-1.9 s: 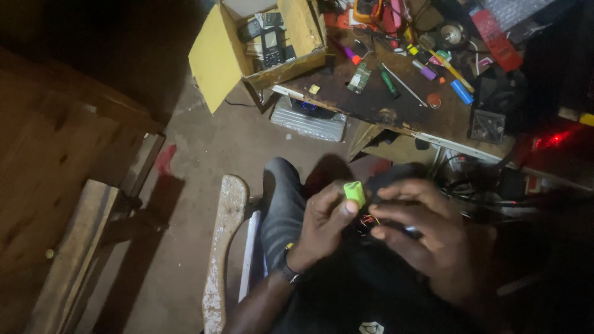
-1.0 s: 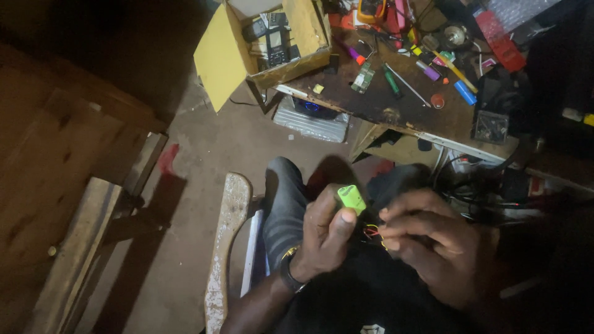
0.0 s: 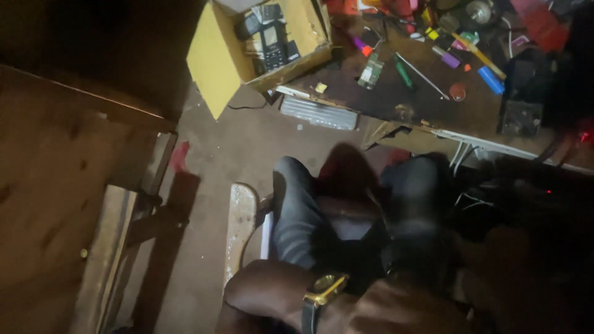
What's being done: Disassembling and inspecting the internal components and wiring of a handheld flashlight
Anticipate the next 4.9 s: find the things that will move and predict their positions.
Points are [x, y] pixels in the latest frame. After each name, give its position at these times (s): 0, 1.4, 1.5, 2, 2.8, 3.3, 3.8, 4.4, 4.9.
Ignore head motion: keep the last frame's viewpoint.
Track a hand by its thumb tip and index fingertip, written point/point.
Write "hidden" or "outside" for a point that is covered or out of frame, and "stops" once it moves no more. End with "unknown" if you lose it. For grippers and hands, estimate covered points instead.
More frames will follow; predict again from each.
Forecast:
black flashlight part with wires: hidden [393, 137] [396, 136] [401, 111] [405, 112] [405, 111] [403, 114] [409, 118] [410, 118]
left hand: [507, 230]/[490, 262] [385, 116]/[396, 113] [387, 116]/[397, 113] [410, 99]/[404, 96] [402, 104]/[401, 103] [401, 96]/[399, 96] [400, 100]/[393, 103] [405, 102]/[395, 102] [403, 103]/[398, 93]
right hand: [413, 247]/[412, 239] [399, 123]/[396, 113] [399, 120]/[397, 113] [403, 100]/[401, 96] [416, 98]/[412, 94] [419, 96]/[413, 90] [414, 103]/[408, 98] [415, 105]/[415, 101] [414, 109]/[417, 102]

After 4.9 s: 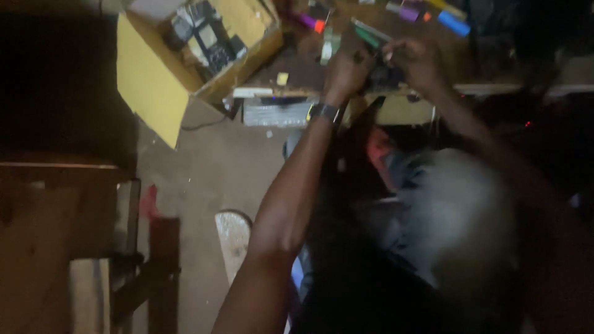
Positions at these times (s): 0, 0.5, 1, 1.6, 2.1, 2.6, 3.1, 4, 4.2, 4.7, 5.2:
black flashlight part with wires: [384, 72] [378, 71] [375, 68] [378, 67] [376, 64] [374, 66] [371, 70] [370, 70] [372, 70] stops
left hand: [372, 57]/[363, 50] [371, 54]/[362, 57] [370, 53]/[365, 54] [370, 54]/[366, 55] [368, 52]/[366, 51] [371, 48]/[366, 51] [367, 48]/[363, 49] [367, 43]/[365, 48] [369, 44]/[365, 48] [363, 50]/[364, 53] [372, 46]/[369, 47]
right hand: [385, 61]/[386, 53] [383, 55]/[382, 50] [383, 53]/[379, 47] [382, 47]/[377, 41] [383, 44]/[375, 37] [378, 53]/[378, 42] [375, 51]/[373, 44] [374, 54]/[372, 51] [373, 60]/[372, 56] [387, 44]/[381, 41] [384, 44]/[379, 30]

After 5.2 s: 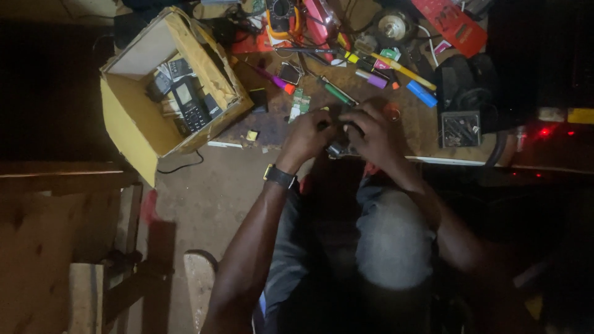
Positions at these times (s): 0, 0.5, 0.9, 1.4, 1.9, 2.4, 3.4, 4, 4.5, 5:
right hand: [346, 126]/[341, 114] [344, 126]/[339, 120] [345, 126]/[343, 123] [347, 120]/[342, 115] [347, 120]/[344, 116] [347, 120]/[346, 114] [340, 129]/[339, 125] [341, 129]/[339, 127] [345, 127]/[338, 122] [348, 126]/[335, 117]

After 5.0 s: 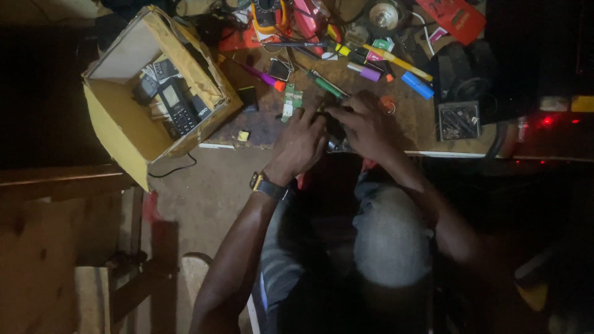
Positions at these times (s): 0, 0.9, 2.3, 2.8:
left hand: [326, 134]/[323, 127] [325, 134]/[323, 124] [326, 134]/[327, 121] [323, 133]/[333, 118]
right hand: [341, 122]/[328, 113] [334, 119]/[335, 114] [342, 121]/[338, 117] [368, 117]/[358, 109]

